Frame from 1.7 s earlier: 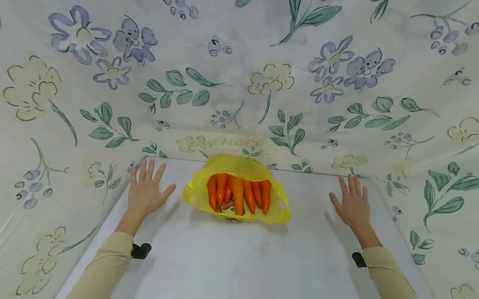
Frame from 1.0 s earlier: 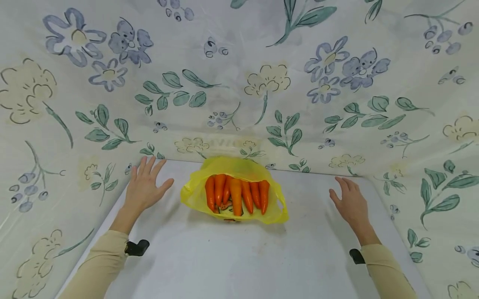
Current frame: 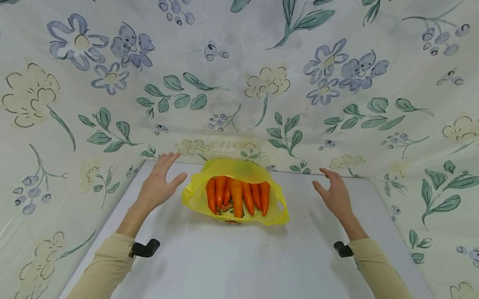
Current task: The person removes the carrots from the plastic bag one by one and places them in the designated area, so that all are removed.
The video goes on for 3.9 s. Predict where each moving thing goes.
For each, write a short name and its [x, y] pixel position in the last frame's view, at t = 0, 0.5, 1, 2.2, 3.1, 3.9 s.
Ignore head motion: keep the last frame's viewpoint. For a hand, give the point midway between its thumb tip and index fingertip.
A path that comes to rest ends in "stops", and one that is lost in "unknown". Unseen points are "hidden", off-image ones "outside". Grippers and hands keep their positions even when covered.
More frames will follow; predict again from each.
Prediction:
left hand: [173, 163] [183, 168] [186, 183] [196, 200] [196, 203] [197, 205]
right hand: [303, 175] [279, 172] [236, 193] [222, 196] [225, 198] [229, 195]

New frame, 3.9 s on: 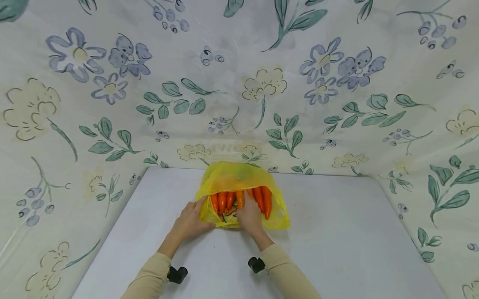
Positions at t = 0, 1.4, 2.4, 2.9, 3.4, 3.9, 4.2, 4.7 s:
light orange carrot: [240, 197] [248, 204] [250, 214] [267, 198] [296, 194] [311, 203] [307, 213] [302, 216]
right hand: [231, 198] [238, 204] [238, 215] [256, 198] [283, 193] [299, 203] [295, 212] [289, 215]

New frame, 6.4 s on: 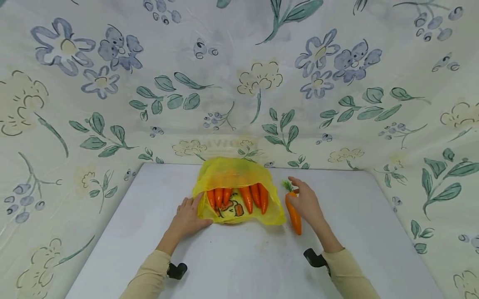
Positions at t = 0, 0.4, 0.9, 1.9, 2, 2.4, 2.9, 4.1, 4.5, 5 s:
glossy orange carrot: [263, 195] [263, 195] [263, 195] [263, 194] [263, 194] [262, 194] [262, 194] [260, 194] [258, 196] [255, 199]
right hand: [276, 185] [260, 181] [235, 189] [249, 197] [249, 197] [250, 195] [249, 198] [247, 197] [247, 195] [245, 200]

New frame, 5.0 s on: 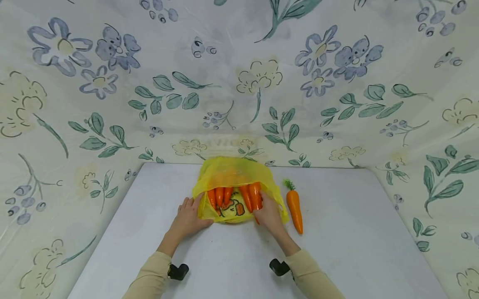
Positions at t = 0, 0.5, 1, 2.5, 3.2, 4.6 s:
glossy orange carrot: [255, 199] [251, 207] [249, 213] [261, 203] [297, 190] [306, 208]
right hand: [246, 200] [240, 207] [239, 214] [251, 203] [287, 192] [297, 210]

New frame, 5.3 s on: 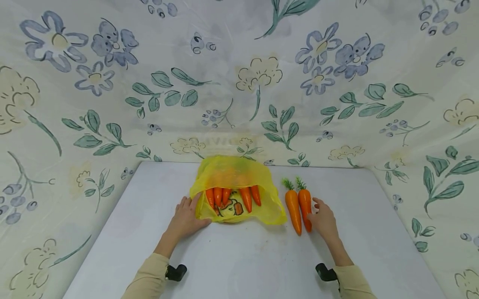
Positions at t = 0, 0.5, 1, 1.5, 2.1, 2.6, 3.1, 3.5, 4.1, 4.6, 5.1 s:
right hand: [299, 206] [298, 196] [287, 181] [254, 175] [237, 183] [234, 193] [239, 194] [240, 192] [241, 193] [241, 196] [242, 199]

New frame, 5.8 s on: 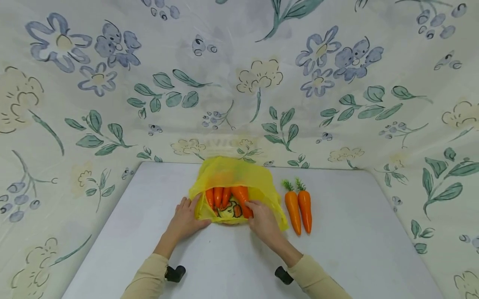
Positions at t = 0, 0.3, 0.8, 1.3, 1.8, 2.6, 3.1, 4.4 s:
glossy orange carrot: [243, 200] [241, 204] [238, 205] [237, 214] [241, 211] [271, 193] [302, 192] [320, 208]
right hand: [236, 209] [234, 214] [233, 214] [234, 224] [238, 222] [267, 205] [295, 204] [312, 218]

